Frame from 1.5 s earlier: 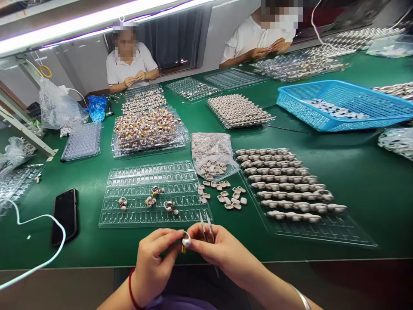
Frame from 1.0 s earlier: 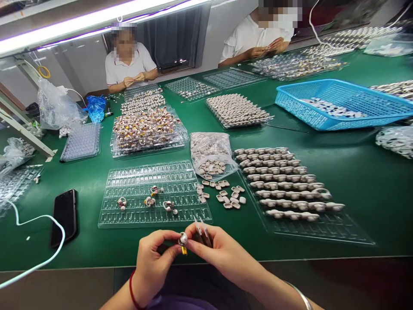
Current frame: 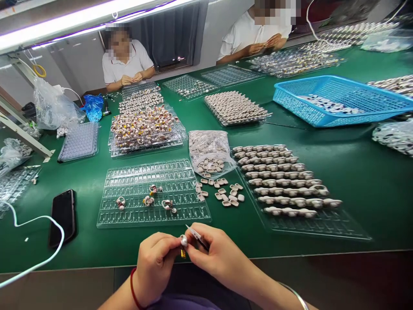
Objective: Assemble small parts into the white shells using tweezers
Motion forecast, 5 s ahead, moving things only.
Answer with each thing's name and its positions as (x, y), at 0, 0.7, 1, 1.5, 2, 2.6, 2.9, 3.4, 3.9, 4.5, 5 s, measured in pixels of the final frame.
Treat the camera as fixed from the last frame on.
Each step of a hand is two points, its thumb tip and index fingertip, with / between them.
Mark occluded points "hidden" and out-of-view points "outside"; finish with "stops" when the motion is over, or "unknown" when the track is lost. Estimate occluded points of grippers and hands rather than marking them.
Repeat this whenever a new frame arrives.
white-tipped tweezers: (199, 239) (201, 237) (202, 239) (181, 237) (184, 239) (189, 241) (191, 242) hidden hidden (190, 240) (186, 241)
white clip earbud shell with wired parts: (184, 241) (183, 243) (184, 247) (172, 237) stops
left hand: (179, 245)/(186, 246) (196, 269)/(187, 243) (187, 249)/(184, 243) (169, 236)/(176, 235) (169, 235)/(175, 234) (168, 236)/(173, 235) (169, 235)/(173, 234) (169, 235)/(173, 233) (169, 235)/(173, 233) (169, 235)/(173, 234) (168, 239)/(170, 237)
right hand: (185, 245)/(188, 251) (183, 245)/(183, 243) (184, 245)/(187, 250) (188, 238)/(174, 238) (190, 246)/(174, 235) (191, 250)/(177, 237) (191, 253)/(176, 236) (192, 248)/(176, 234) (189, 249)/(175, 234) (186, 249)/(175, 235) (191, 240)/(176, 235)

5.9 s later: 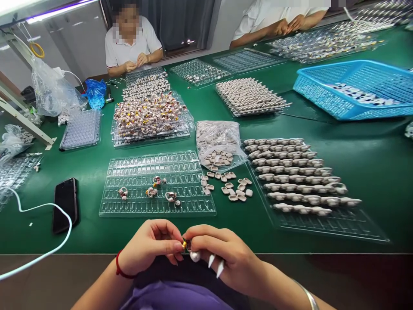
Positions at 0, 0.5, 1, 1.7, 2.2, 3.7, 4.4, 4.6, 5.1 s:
white-tipped tweezers: (217, 263) (219, 268) (215, 264) (214, 249) (211, 247) (191, 238) (190, 238) (187, 237) (233, 192)
white clip earbud shell with wired parts: (194, 254) (192, 257) (191, 255) (192, 251) (185, 244) (180, 237) stops
left hand: (186, 248)/(181, 243) (193, 254)/(181, 244) (193, 256)/(176, 235) (193, 253)/(176, 231) (189, 243)/(185, 233) (183, 239)/(176, 235) (181, 239)/(175, 234) (183, 241)/(175, 233) (182, 238)/(174, 231)
right hand: (199, 246)/(192, 257) (197, 250)/(189, 260) (192, 250)/(182, 248) (193, 243)/(187, 251) (190, 244)/(189, 237) (201, 245)/(186, 236) (201, 244)/(186, 236) (207, 248)/(187, 238) (226, 189)/(219, 188)

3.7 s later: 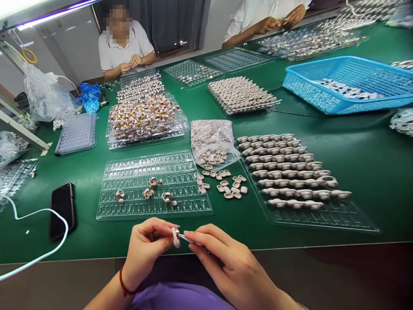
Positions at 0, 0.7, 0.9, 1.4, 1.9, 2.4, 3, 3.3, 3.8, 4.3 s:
white-tipped tweezers: (187, 239) (186, 238) (183, 238) (228, 190) (220, 234) (217, 246) (214, 243) (213, 242) (216, 247) (217, 245)
white clip earbud shell with wired parts: (176, 239) (175, 238) (175, 237) (175, 236) (178, 235) (183, 240) (187, 235) (187, 236) (188, 241) (190, 242)
small white shell cover: hidden hidden hidden hidden (193, 230) (188, 238) (184, 238) (183, 239) (183, 244) (187, 245)
left hand: (179, 240)/(173, 236) (178, 240)/(172, 236) (180, 242)/(172, 235) (178, 239)/(170, 232) (182, 240)/(173, 231) (186, 244)/(181, 235) (187, 245)/(181, 234) (187, 247)/(182, 237) (187, 249)/(181, 241) (190, 249)/(186, 247)
right hand: (197, 245)/(182, 237) (198, 244)/(182, 237) (203, 248)/(183, 239) (221, 188)/(215, 187) (196, 226)/(195, 227) (190, 240)/(186, 238) (188, 237)/(186, 243) (187, 238)/(185, 245) (186, 246)/(185, 247) (184, 250)/(189, 255)

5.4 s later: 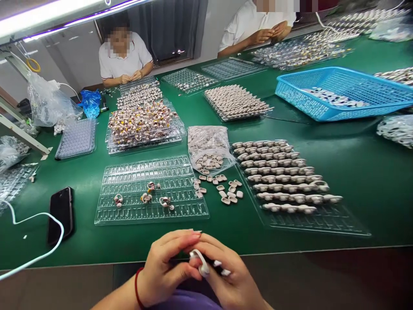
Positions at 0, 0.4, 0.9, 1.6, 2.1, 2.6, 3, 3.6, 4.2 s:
white-tipped tweezers: (220, 267) (390, 221) (346, 213) (204, 219) (211, 228) (220, 233) (217, 238) (223, 260) (227, 278)
white clip earbud shell with wired parts: (201, 263) (350, 206) (321, 201) hidden hidden hidden hidden hidden hidden
white clip earbud shell with wired parts: (152, 187) (152, 187) (152, 181) (189, 231) (186, 250) (185, 237) (183, 240) (183, 242) (183, 250)
left hand: (202, 275)/(200, 235) (149, 191)/(144, 186) (150, 184)/(148, 184) (168, 216)/(183, 224) (173, 238)/(187, 239) (182, 244)/(182, 238) (177, 244)/(183, 234) (179, 246)/(185, 236) (174, 248)/(188, 239)
right hand: (200, 258)/(190, 263) (347, 203)/(340, 195) (326, 205)/(315, 192) (186, 221)/(172, 218) (188, 241)/(179, 232) (197, 236)/(192, 235) (191, 241)/(183, 233) (191, 246)/(185, 244) (193, 252)/(183, 253)

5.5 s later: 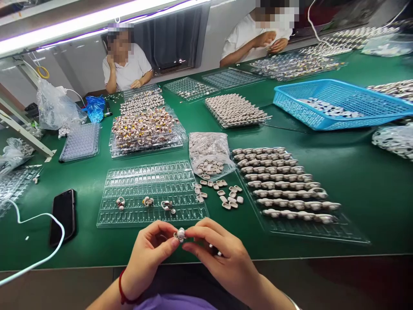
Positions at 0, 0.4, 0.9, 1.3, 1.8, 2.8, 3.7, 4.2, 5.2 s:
white-tipped tweezers: (215, 250) (206, 247) (205, 248) (201, 246) (200, 234) (202, 232) (195, 238) (191, 242) (199, 244)
white clip earbud shell with wired parts: (181, 234) (180, 234) (180, 237) (178, 236) (182, 241) (178, 239) (176, 241) (173, 243) (178, 247)
left hand: (180, 239)/(178, 236) (180, 241)/(178, 239) (180, 244)/(178, 240) (178, 245)/(177, 240) (171, 245)/(182, 242) (173, 243)/(178, 239) (172, 248)/(174, 242) (173, 249)/(173, 246) (192, 272)/(183, 243)
right hand: (187, 240)/(184, 237) (189, 238)/(179, 239) (186, 237)/(181, 240) (183, 237)/(178, 243) (184, 239)/(187, 247) (178, 242)/(181, 241) (172, 241)/(180, 250) (178, 242)/(179, 253) (186, 249)/(179, 250)

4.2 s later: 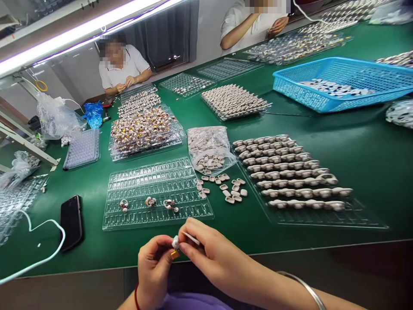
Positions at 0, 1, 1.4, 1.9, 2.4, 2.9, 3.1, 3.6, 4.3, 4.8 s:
white-tipped tweezers: (194, 240) (203, 242) (203, 238) (190, 235) (182, 236) (179, 235) stops
white clip earbud shell with wired parts: (176, 243) (182, 246) (186, 251) (177, 239) stops
left hand: (177, 248)/(177, 246) (197, 270)/(186, 242) (183, 249)/(186, 246) (171, 238)/(178, 235) (174, 236)/(180, 235) (174, 237)/(179, 236) stops
right hand: (181, 241)/(183, 253) (190, 248)/(182, 249) (191, 244)/(187, 253) (196, 239)/(176, 227) (208, 240)/(182, 232) (194, 244)/(183, 237) (198, 245)/(184, 239) (199, 242)/(181, 234) (198, 245)/(182, 234) (196, 244)/(184, 236)

